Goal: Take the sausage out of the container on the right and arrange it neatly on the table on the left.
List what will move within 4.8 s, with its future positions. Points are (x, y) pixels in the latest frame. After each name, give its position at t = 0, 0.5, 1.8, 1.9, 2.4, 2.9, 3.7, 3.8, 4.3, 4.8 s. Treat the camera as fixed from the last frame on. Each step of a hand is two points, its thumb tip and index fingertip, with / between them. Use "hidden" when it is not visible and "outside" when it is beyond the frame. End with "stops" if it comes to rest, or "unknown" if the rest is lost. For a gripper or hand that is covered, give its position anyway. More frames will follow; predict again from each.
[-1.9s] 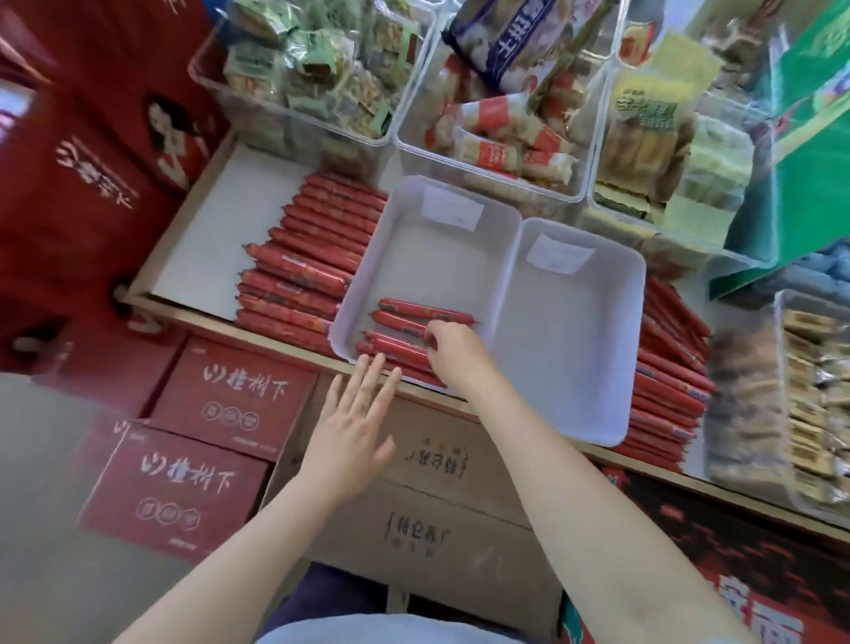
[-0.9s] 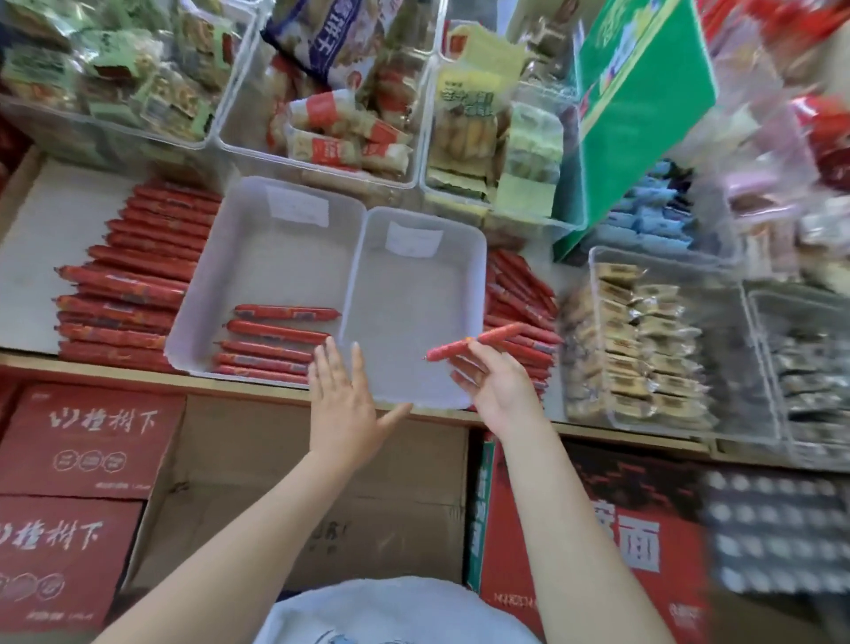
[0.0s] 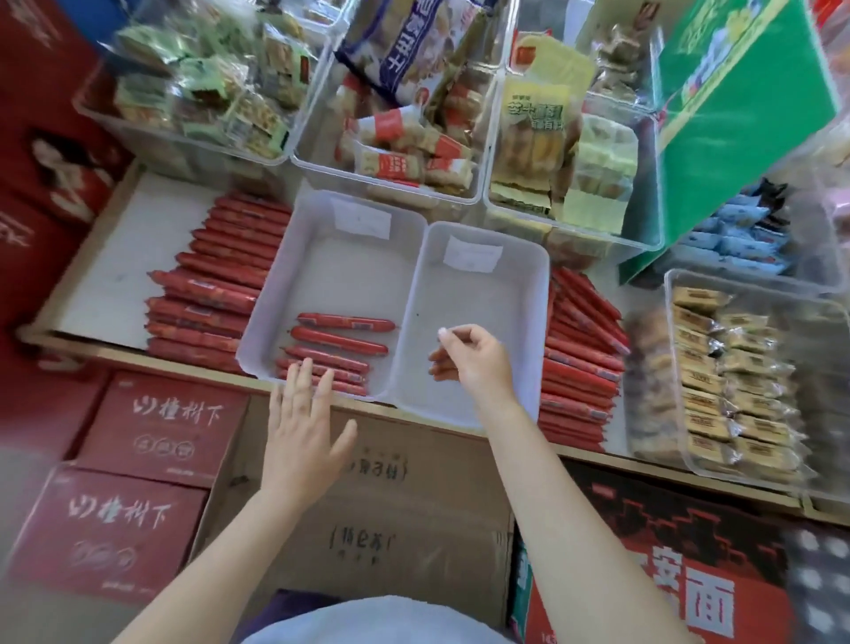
red sausage stick: (337, 341) (334, 339) (192, 267) (208, 264) (203, 272) (203, 272) hidden hidden hidden hidden
red sausage stick: (345, 321) (345, 321) (345, 321) (345, 321) (342, 294) (312, 280) (200, 267) (210, 273) stops
red sausage stick: (327, 359) (327, 359) (327, 359) (327, 359) (327, 359) (327, 359) (327, 359) (327, 359) (328, 349) (317, 330)
left hand: (351, 419)/(324, 372) (297, 437)/(271, 370) (207, 265)/(216, 251) (222, 267)/(236, 253) (239, 301)/(239, 268) (232, 279)/(231, 254) (236, 277)/(247, 262) (241, 287)/(249, 262) (244, 307)/(244, 272) (272, 298)/(285, 298)
right hand: (442, 334)/(442, 343) (346, 327)/(351, 320) (301, 358)/(320, 328) (303, 360)/(321, 330) (349, 302)/(359, 288) (319, 295)/(309, 301) (304, 339)/(322, 313) (300, 348)/(319, 324) (323, 352)/(329, 348) (312, 323)/(289, 327)

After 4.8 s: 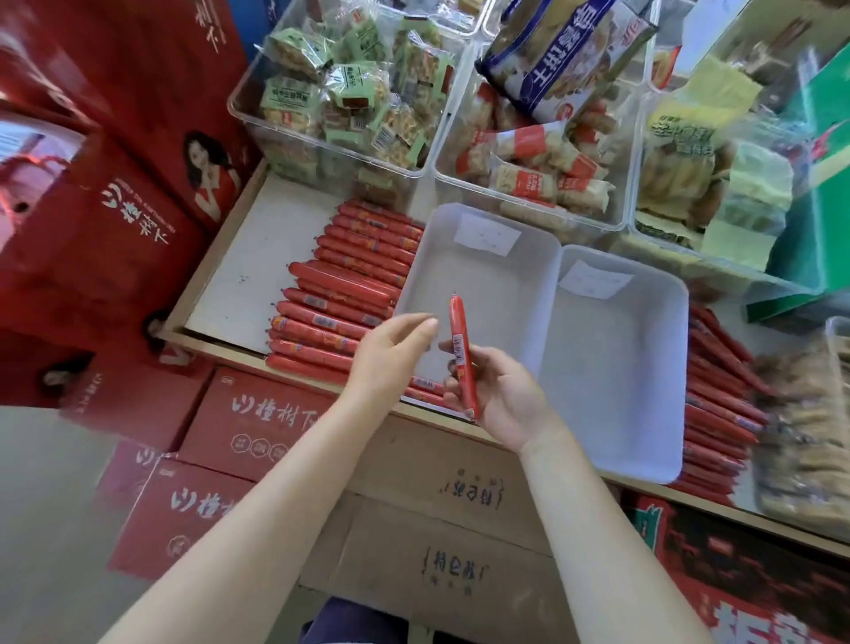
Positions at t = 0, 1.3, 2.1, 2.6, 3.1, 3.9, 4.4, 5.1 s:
red sausage stick: (462, 356) (770, 450) (722, 431) hidden hidden hidden hidden hidden
red sausage stick: (429, 386) (429, 386) (435, 386) (543, 358) (784, 407) (781, 413) hidden hidden
red sausage stick: (432, 398) (432, 398) (432, 398) (432, 398) (432, 398) (432, 398) (430, 395) (497, 379)
left hand: (432, 323)/(438, 321) (633, 478)/(605, 434) (426, 472)/(433, 409) (483, 450)/(456, 403) (649, 483)/(612, 437) (501, 453)/(473, 397) (386, 448)/(395, 383) (477, 403)/(484, 394)
right hand: (464, 349)/(436, 351) (725, 442)/(708, 453) (457, 398)/(465, 396) (561, 358)/(557, 354) (776, 403)/(762, 392) (626, 407)/(619, 407) (462, 401)/(462, 397) (530, 417)/(496, 425)

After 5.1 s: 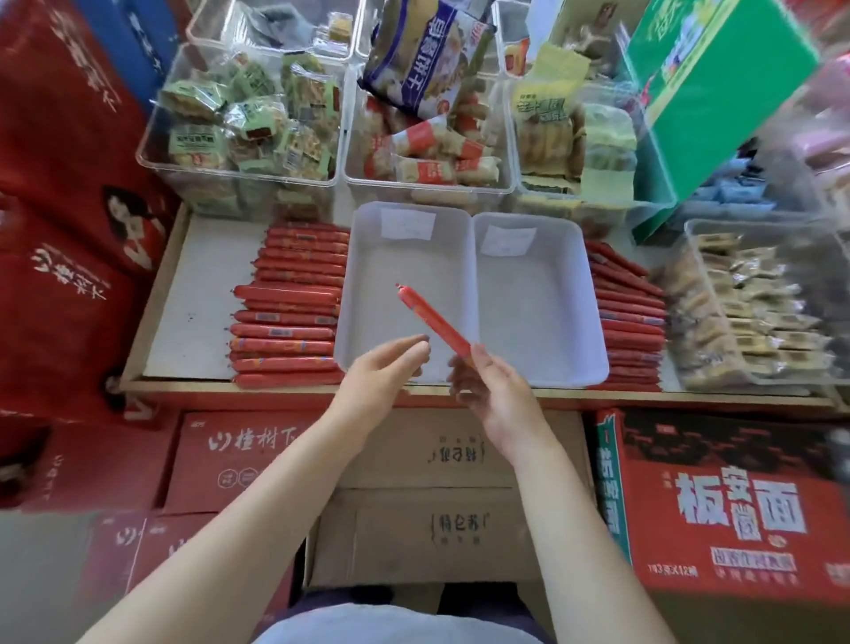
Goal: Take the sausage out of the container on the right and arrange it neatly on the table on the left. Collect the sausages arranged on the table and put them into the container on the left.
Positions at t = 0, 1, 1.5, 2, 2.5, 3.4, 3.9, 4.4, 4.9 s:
red sausage stick: (440, 325) (648, 289) (632, 298) (632, 298) hidden hidden hidden hidden hidden
bunch of red sausages: hidden hidden hidden hidden (261, 341) (242, 348) (218, 330) (373, 318) (336, 344)
left hand: (426, 345)/(432, 340) (577, 372)/(547, 367) (596, 367)/(562, 360) (437, 389)/(436, 379) (240, 397)/(201, 369) (241, 425)/(195, 378) (236, 422)/(199, 375) (303, 423)/(278, 372) (279, 425)/(258, 373)
right hand: (471, 344)/(447, 361) (657, 294)/(652, 296) (649, 302)/(642, 306) (559, 360)/(551, 377) (301, 367)/(306, 366) (284, 374)/(293, 341) (271, 357)/(279, 342) (408, 352)/(407, 325) (354, 325)/(353, 313)

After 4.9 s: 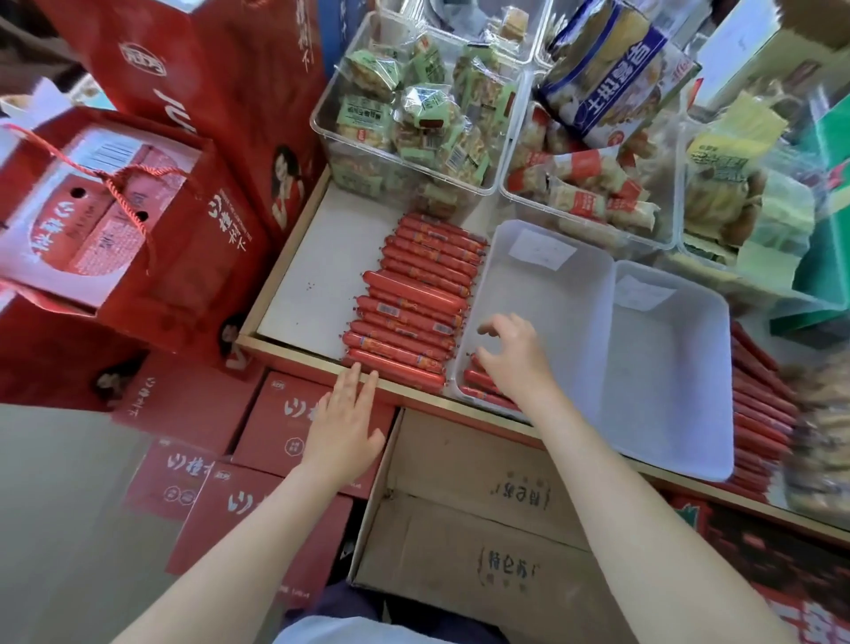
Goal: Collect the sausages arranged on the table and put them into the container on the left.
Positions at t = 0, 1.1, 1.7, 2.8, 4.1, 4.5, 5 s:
bunch of red sausages: (416, 295) (398, 300) (533, 320) (545, 345) stops
left hand: (378, 423)/(370, 365) (384, 389)/(363, 350) (418, 401)/(391, 357) (374, 410)/(354, 361) (372, 419)/(353, 357) (374, 420)/(358, 356) (371, 418)/(352, 353)
right hand: (479, 346)/(480, 333) (396, 329)/(416, 306) (509, 332)/(527, 316) (389, 373)/(413, 319) (386, 376)/(411, 323) (385, 375)/(410, 340) (383, 368)/(399, 358)

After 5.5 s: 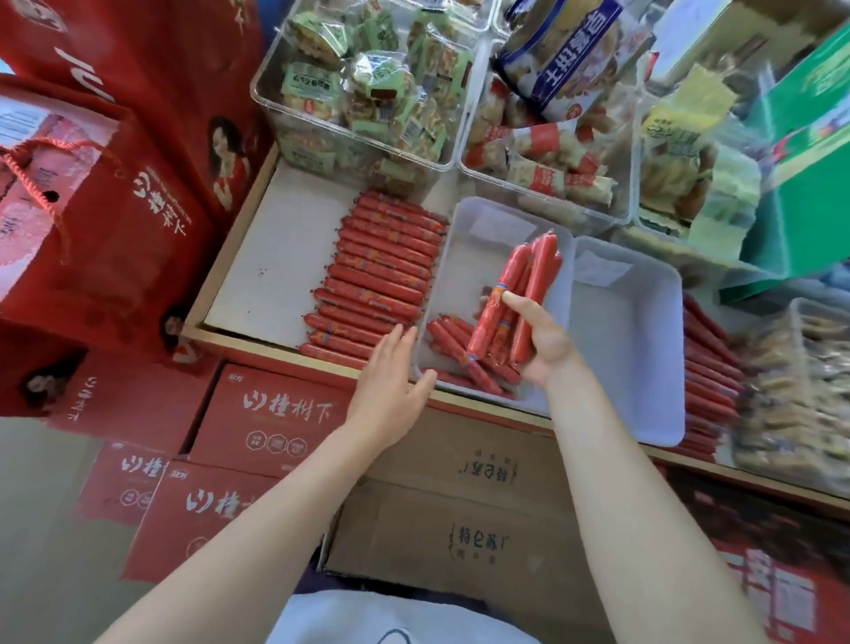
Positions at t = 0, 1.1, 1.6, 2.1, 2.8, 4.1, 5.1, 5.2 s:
bunch of red sausages: (519, 300) (486, 314) stops
bunch of red sausages: (348, 341) (348, 341) (372, 335) (364, 339) (446, 331) (485, 266) stops
bunch of red sausages: hidden hidden hidden (376, 306) (376, 306) (374, 331) (376, 351) (375, 353)
left hand: (431, 365)/(408, 320) (385, 367)/(369, 311) (388, 366)/(369, 313) (390, 362)/(372, 342) (471, 305)/(476, 327) (381, 363)/(369, 300) (361, 369)/(360, 351) (353, 369)/(361, 351)
right hand: (498, 296)/(486, 299) (441, 330)/(461, 314) (449, 328)/(460, 318) (453, 325)/(460, 316) (439, 326)/(430, 332) (480, 332)/(462, 329) (486, 323)/(461, 326) (484, 323)/(461, 326)

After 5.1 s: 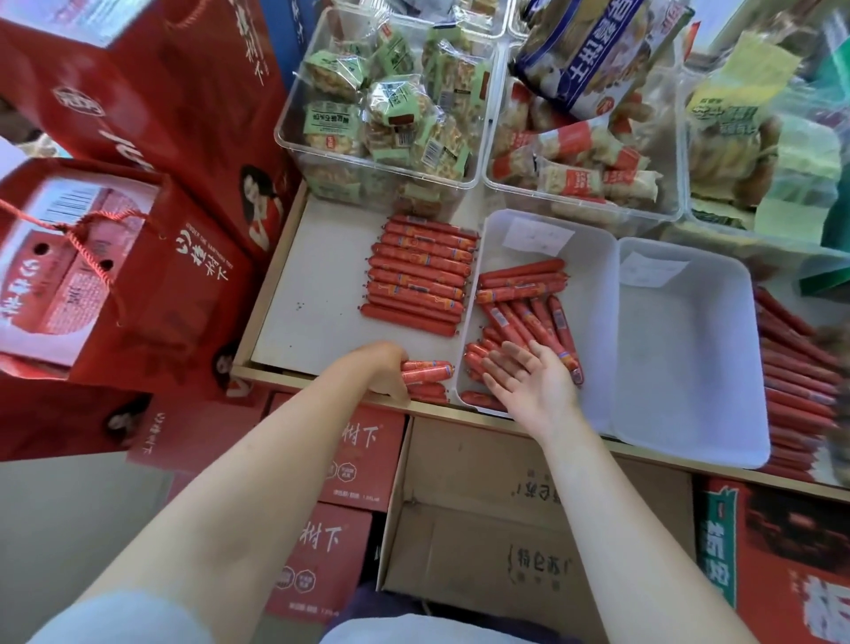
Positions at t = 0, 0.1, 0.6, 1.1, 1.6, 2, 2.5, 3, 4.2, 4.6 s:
bunch of red sausages: (414, 377) (414, 380) (414, 383) (402, 347) (531, 376) (526, 323) (514, 295) stops
bunch of red sausages: (413, 305) (413, 305) (413, 305) (413, 305) (413, 305) (413, 305) (413, 305) (403, 289) (512, 299) (511, 298)
left hand: (401, 397)/(399, 378) (393, 397)/(400, 378) (398, 403)/(400, 386) (427, 342)/(423, 342) (541, 363)/(524, 314) (390, 378)/(368, 350) (371, 339)/(335, 313) (371, 337)/(338, 312) stops
right hand: (526, 343)/(500, 348) (524, 343)/(499, 348) (522, 346)/(499, 350) (519, 334)/(497, 339) (519, 335)/(504, 336) (539, 336)/(525, 328) (428, 305)/(420, 293) (401, 320)/(429, 273) (522, 292)/(537, 278) (395, 324)/(418, 290)

